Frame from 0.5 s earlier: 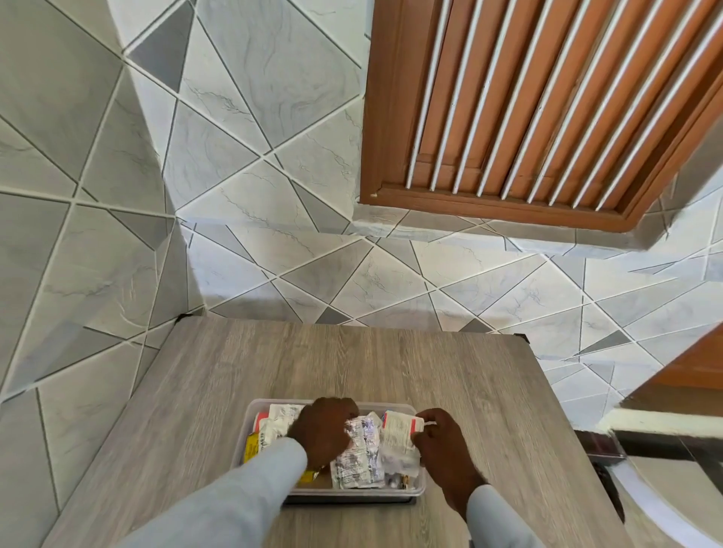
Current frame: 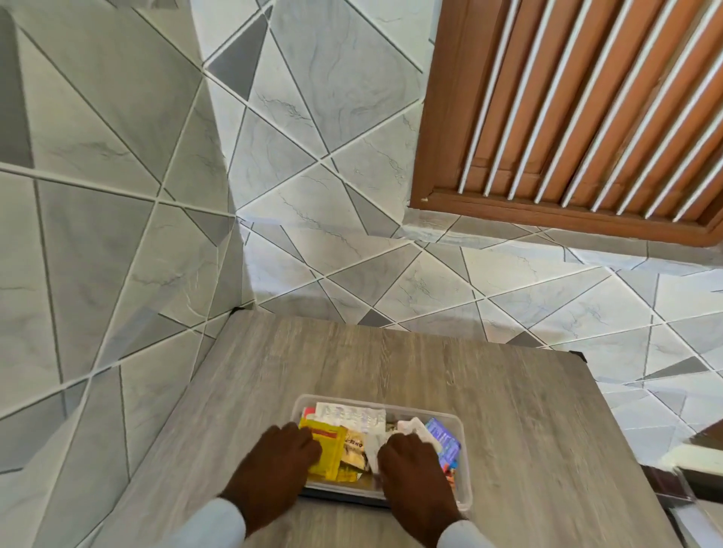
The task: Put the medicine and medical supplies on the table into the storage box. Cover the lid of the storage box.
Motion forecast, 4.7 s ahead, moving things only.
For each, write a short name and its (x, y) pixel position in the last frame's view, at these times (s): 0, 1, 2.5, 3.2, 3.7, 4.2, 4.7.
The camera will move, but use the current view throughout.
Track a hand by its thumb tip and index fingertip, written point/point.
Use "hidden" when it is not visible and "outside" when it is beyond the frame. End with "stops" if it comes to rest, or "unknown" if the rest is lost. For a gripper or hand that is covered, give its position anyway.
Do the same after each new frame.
clear plastic storage box: (378, 452) (365, 451) (358, 463) (484, 443) (450, 457) (466, 511) (466, 511)
dark grey box lid: (345, 497) (345, 497) (345, 497) (365, 479) (282, 391) (367, 432) (396, 449)
white pill blister packs: (404, 441) (510, 481) (510, 481) (510, 481) (510, 481) (510, 481) hidden
left hand: (299, 481)/(311, 471) (294, 421)/(294, 410) (301, 430)/(303, 438) (289, 460)/(281, 455) (232, 326)/(231, 342) (389, 360)/(366, 328) (393, 396)/(378, 370)
right hand: (385, 481)/(382, 469) (465, 481)/(466, 468) (466, 491)/(454, 508) (584, 481)/(571, 486) (520, 463)/(509, 474) (452, 424)/(455, 403) (449, 446)/(449, 426)

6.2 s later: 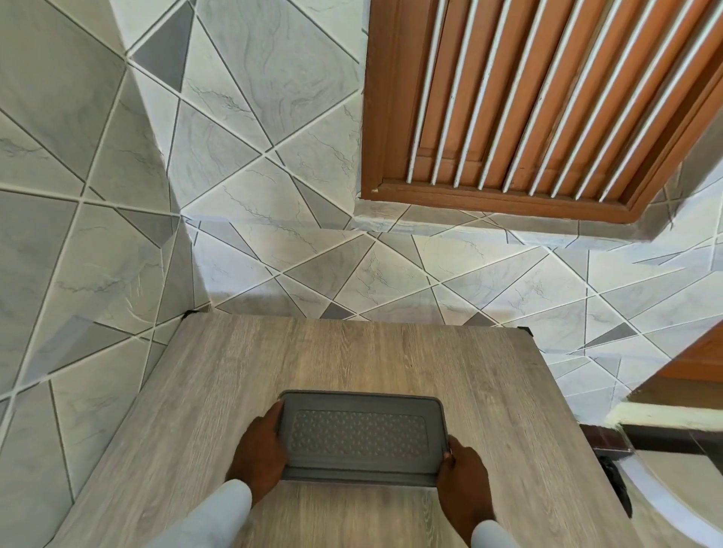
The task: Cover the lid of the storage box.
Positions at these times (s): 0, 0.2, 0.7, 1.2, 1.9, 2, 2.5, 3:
left hand: (277, 435)/(279, 397) (295, 437)/(298, 410) (359, 429)/(347, 391) (358, 433)/(346, 394) (317, 415)/(300, 381) (318, 417)/(302, 381) (326, 429)/(303, 394) (328, 422)/(318, 381)
right hand: (450, 455)/(448, 435) (410, 432)/(425, 408) (371, 435)/(397, 400) (369, 433)/(395, 398) (389, 424)/(420, 389) (390, 423)/(420, 390) (399, 421)/(426, 402) (384, 424)/(413, 383)

